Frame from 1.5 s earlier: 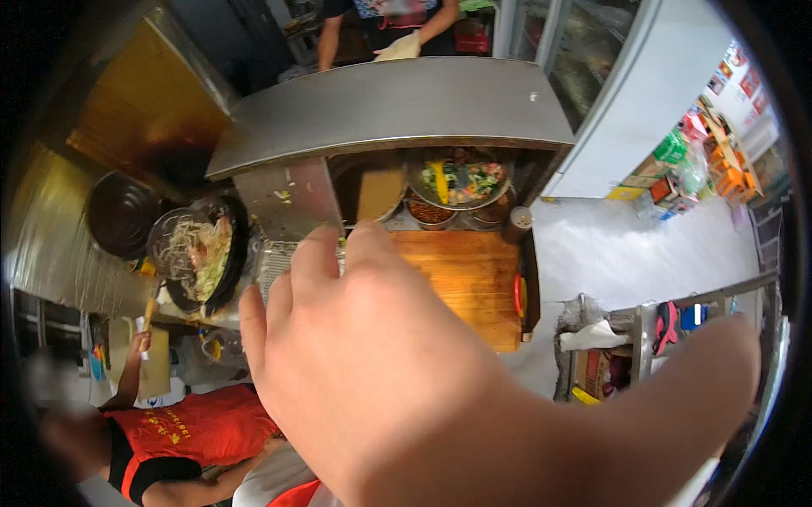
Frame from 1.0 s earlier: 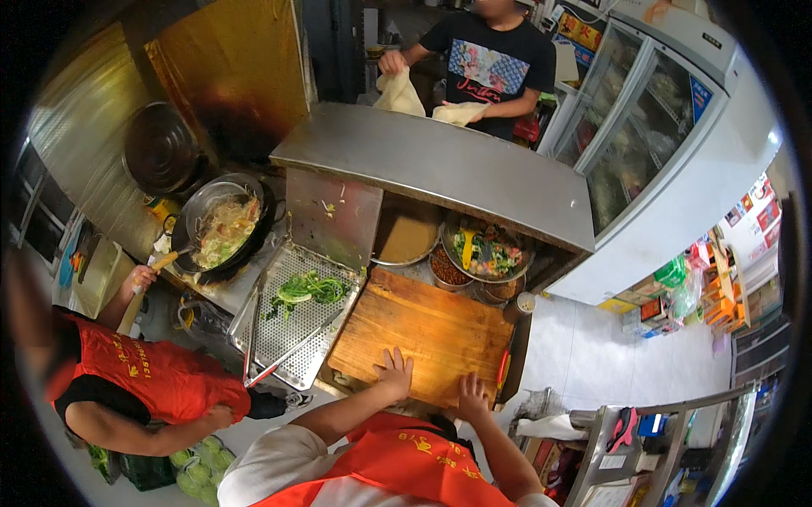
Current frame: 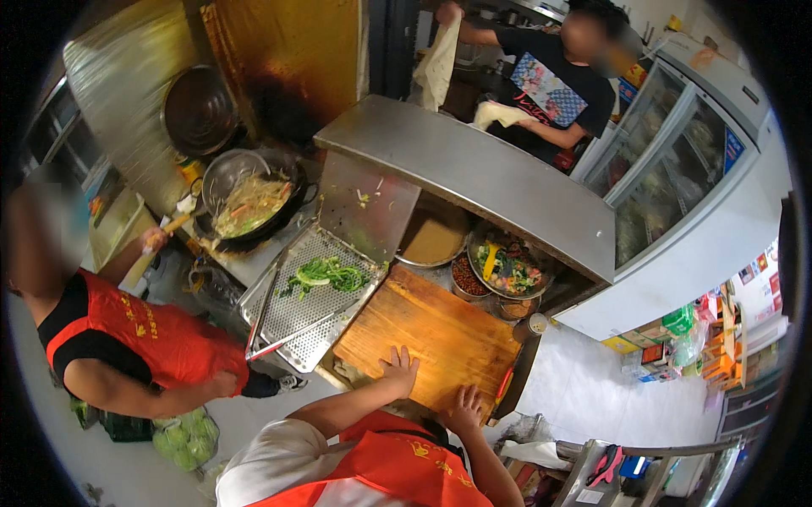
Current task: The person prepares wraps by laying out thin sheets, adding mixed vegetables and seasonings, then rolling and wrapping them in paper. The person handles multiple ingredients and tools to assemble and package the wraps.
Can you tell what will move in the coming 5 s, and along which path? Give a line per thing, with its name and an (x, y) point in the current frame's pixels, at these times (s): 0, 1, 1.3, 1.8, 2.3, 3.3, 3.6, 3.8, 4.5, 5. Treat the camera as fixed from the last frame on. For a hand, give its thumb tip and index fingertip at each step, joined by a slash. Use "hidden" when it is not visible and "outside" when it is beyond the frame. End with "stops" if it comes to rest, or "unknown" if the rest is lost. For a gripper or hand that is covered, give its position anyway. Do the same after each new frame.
thin round wrap sheet: hidden (552, 160) (483, 338) (451, 350) (422, 355) (435, 381) (467, 428) (456, 436) (463, 371) (453, 350)
thin round wrap sheet: hidden (578, 142) (489, 316) (460, 340) (451, 352) (464, 449) (461, 464) (491, 407) (529, 383) (478, 395)
left hand: (406, 389)/(415, 358) (526, 153)/(544, 126) (436, 370)/(454, 349) (408, 372)/(419, 362) (431, 399)/(442, 383) (429, 365)/(437, 355) (465, 411)/(460, 404) (416, 430)/(430, 411) (388, 332)/(403, 331) (388, 324)/(395, 323)
right hand: (441, 411)/(463, 387) (583, 137)/(556, 128) (507, 336)/(500, 320) (485, 375)/(479, 367) (467, 379)/(460, 376) (501, 402)/(483, 387) (453, 413)/(462, 394) (480, 432)/(482, 423) (511, 402)/(512, 393) (494, 386)/(493, 376)

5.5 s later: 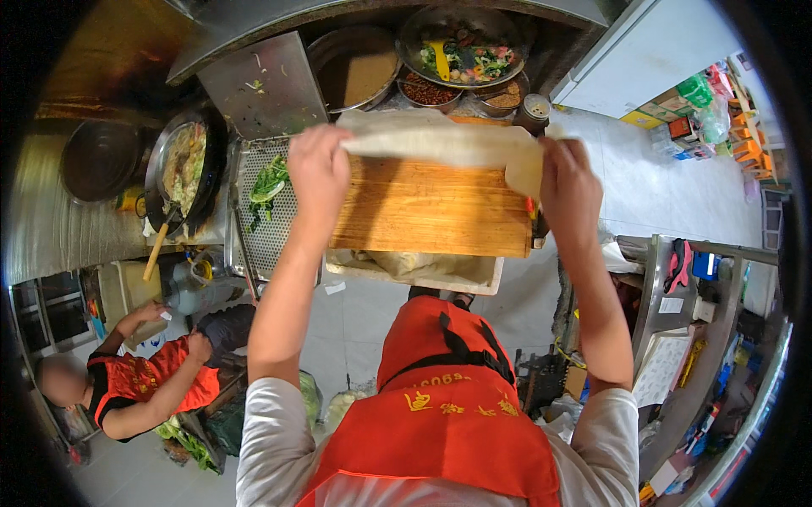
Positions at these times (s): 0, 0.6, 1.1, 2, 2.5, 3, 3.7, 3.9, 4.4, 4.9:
thin round wrap sheet: (429, 139) (434, 182) (469, 227) (469, 227) (469, 227) (469, 227) hidden hidden hidden hidden
thin round wrap sheet: (525, 171) (511, 228) (494, 233) (474, 277) (467, 317) (468, 257) (432, 182) stops
left hand: (337, 147)/(348, 139) (398, 257)/(412, 232) (487, 255)/(486, 236) (500, 280)/(499, 266) (461, 354)/(438, 335) (370, 245)/(378, 235) (374, 235)/(383, 219) (371, 239)/(378, 226) (454, 219)/(448, 195) (427, 210)/(426, 191)
right hand: (546, 157)/(541, 145) (505, 244)/(501, 228) (521, 203)/(510, 190) (473, 291)/(460, 239) (495, 322)/(491, 290) (548, 231)/(546, 219) (484, 248)/(481, 240) (488, 260)/(482, 254) (459, 188)/(458, 164) (501, 99)/(513, 97)

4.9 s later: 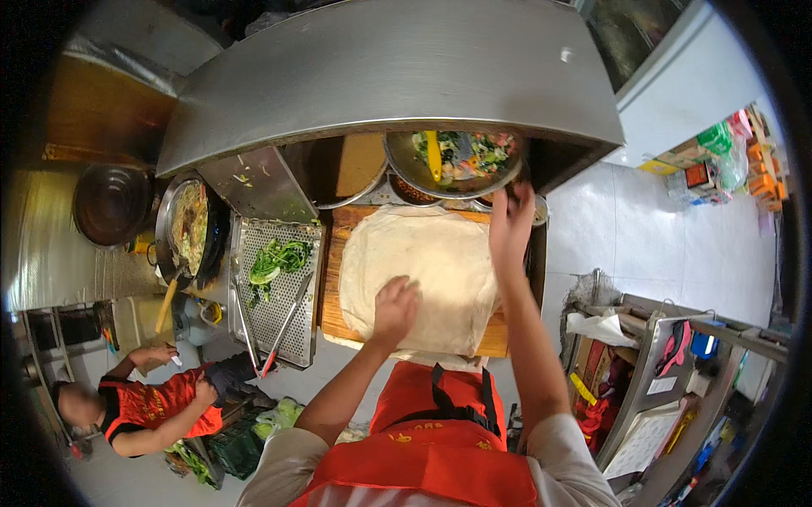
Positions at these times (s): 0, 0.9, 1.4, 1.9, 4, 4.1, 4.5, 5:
steel mixing bowl of vegetables: (454, 157) (418, 281) (420, 265) (402, 264) (419, 270) stops
yellow basting brush: (433, 153) (407, 250) (379, 284) (368, 301) (373, 280) stops
metal chili spoon: hidden (403, 171) (403, 171) hidden (407, 181) (406, 182) (404, 251) (396, 183)
left hand: (415, 301)/(415, 282) (413, 288)/(402, 271) (367, 317)/(362, 302) (357, 312)/(352, 295) (390, 187)/(392, 190) (388, 187)/(391, 190) (378, 263)/(388, 253) (385, 189)/(381, 187)
right hand: (495, 195)/(510, 187) (457, 312)/(462, 299) (455, 300)/(456, 290) (426, 300)/(426, 295) (461, 315)/(459, 309) stops

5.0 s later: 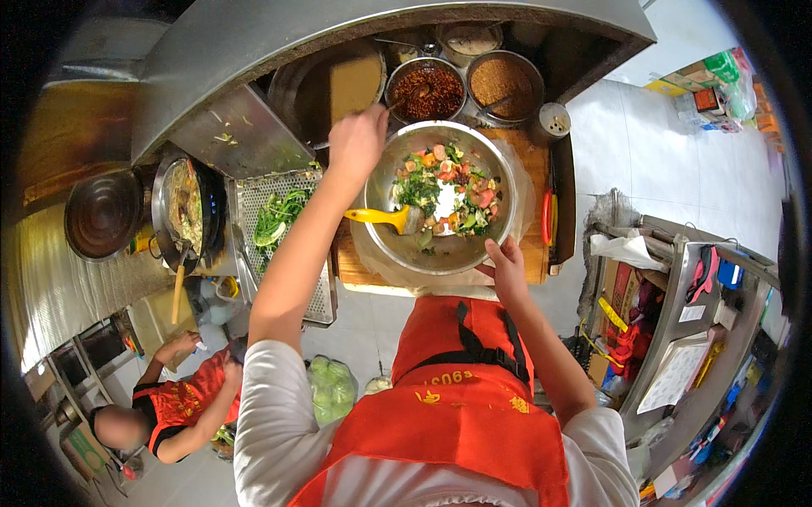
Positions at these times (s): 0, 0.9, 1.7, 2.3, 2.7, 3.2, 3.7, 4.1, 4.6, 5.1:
metal chili spoon: (396, 106) (408, 112) (429, 172) (415, 106) (428, 108) (417, 124) hidden hidden hidden hidden
metal spice spoon: (496, 104) (496, 104) (496, 104) (496, 104) (496, 104) (496, 104) (496, 95) (488, 98) (481, 110) (492, 87)
left hand: (384, 117)/(379, 116) (390, 119)/(392, 126) (392, 190)/(391, 183) (392, 120)/(391, 120) (401, 121)/(400, 124) (391, 145)/(389, 138) (490, 108)/(486, 97) (463, 93)/(469, 91) (432, 100)/(440, 98) (551, 141)/(553, 107)
right hand: (489, 240)/(485, 232) (490, 241)/(485, 236) (489, 237)/(485, 233) (489, 240)/(486, 232) (489, 240)/(486, 235) (489, 238)/(485, 232) (479, 239)/(480, 243) (474, 242)/(476, 251) (487, 237)/(484, 236) (489, 229)/(488, 232)

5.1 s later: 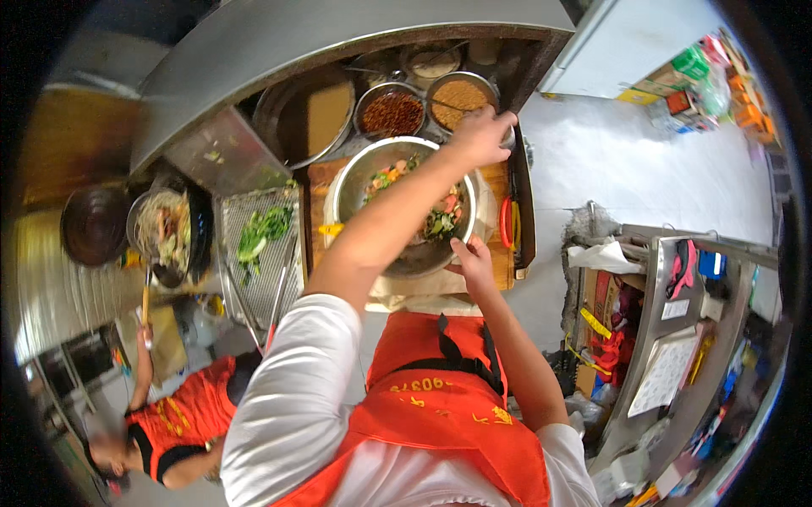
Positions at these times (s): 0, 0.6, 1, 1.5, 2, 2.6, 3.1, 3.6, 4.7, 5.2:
steel mixing bowl of vegetables: (406, 208) (404, 205) (404, 207) (408, 206) (399, 206) (402, 206) (386, 206) (389, 213) (375, 206) (380, 208)
yellow basting brush: (331, 229) (331, 229) (331, 229) (331, 229) (331, 229) (342, 253) (340, 157) (341, 99) (381, 244) (383, 205)
metal seasoning shaker: (504, 136) (347, 142) (348, 141) (489, 141) (503, 137) stops
left hand: (510, 152)/(511, 121) (391, 157)/(359, 139) (391, 163)/(360, 138) (476, 169)/(472, 124) (355, 206)/(357, 181) (343, 273)/(336, 261) (336, 131)/(339, 133) (339, 109)/(343, 108) (371, 263)/(371, 255) (379, 227)/(378, 214)
right hand: (455, 240)/(455, 242) (448, 234)/(448, 238) (450, 236)/(447, 236) (450, 236)/(446, 234) (439, 232)/(437, 235) (455, 241)/(454, 234) (438, 231)/(433, 228) (438, 238)/(433, 235) (420, 231)/(418, 228) (427, 233)/(424, 228)

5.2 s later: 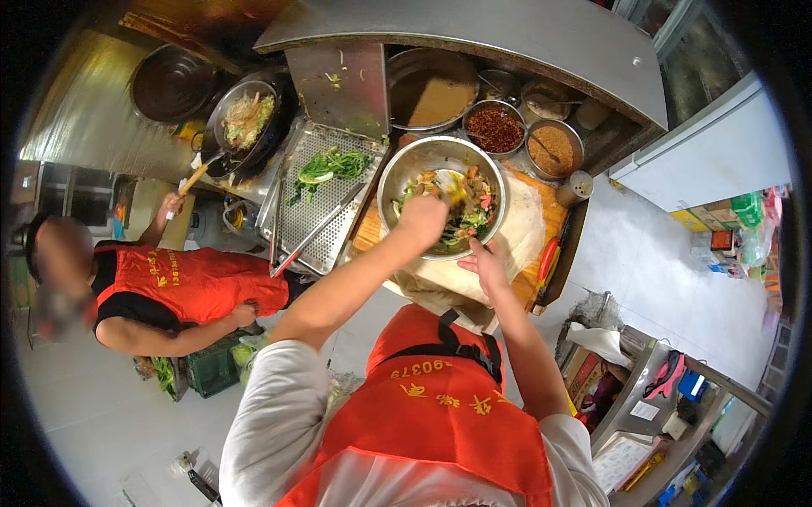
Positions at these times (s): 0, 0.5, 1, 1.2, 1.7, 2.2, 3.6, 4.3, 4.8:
steel mixing bowl of vegetables: (443, 198) (437, 197) (444, 196) (436, 196) (440, 196) (439, 198) (441, 198) (423, 189) (419, 187)
yellow basting brush: (453, 194) (475, 216) (415, 176) (426, 188) (431, 208) (402, 220) (433, 105) (399, 206) hidden
left hand: (438, 212)/(441, 201) (462, 238)/(465, 228) (405, 198)/(405, 189) (423, 202)/(427, 191) (414, 226)/(414, 222) (388, 241)/(391, 222) (420, 120)/(427, 122) (395, 213)/(393, 207) (398, 191)/(388, 195)
right hand: (474, 237)/(471, 234) (469, 239)/(466, 236) (473, 236)/(471, 233) (467, 236)/(466, 231) (471, 235)/(469, 231) (472, 238)/(471, 235) (471, 241)/(470, 235) (442, 232)/(441, 231) (440, 229)/(440, 228)

